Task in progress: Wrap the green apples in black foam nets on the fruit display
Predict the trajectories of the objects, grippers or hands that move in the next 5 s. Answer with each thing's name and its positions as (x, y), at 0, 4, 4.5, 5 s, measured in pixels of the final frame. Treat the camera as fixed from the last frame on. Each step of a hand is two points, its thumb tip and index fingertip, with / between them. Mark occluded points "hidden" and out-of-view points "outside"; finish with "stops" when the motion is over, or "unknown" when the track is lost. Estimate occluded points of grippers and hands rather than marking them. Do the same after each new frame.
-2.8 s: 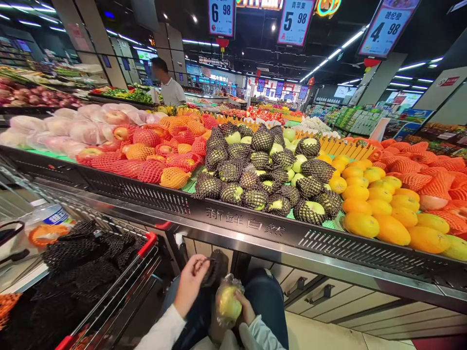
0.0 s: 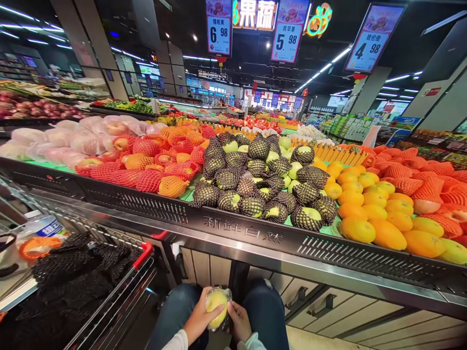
black foam net: (227, 319) (217, 320) stops
right hand: (228, 303)/(221, 308) (222, 313)/(221, 313) stops

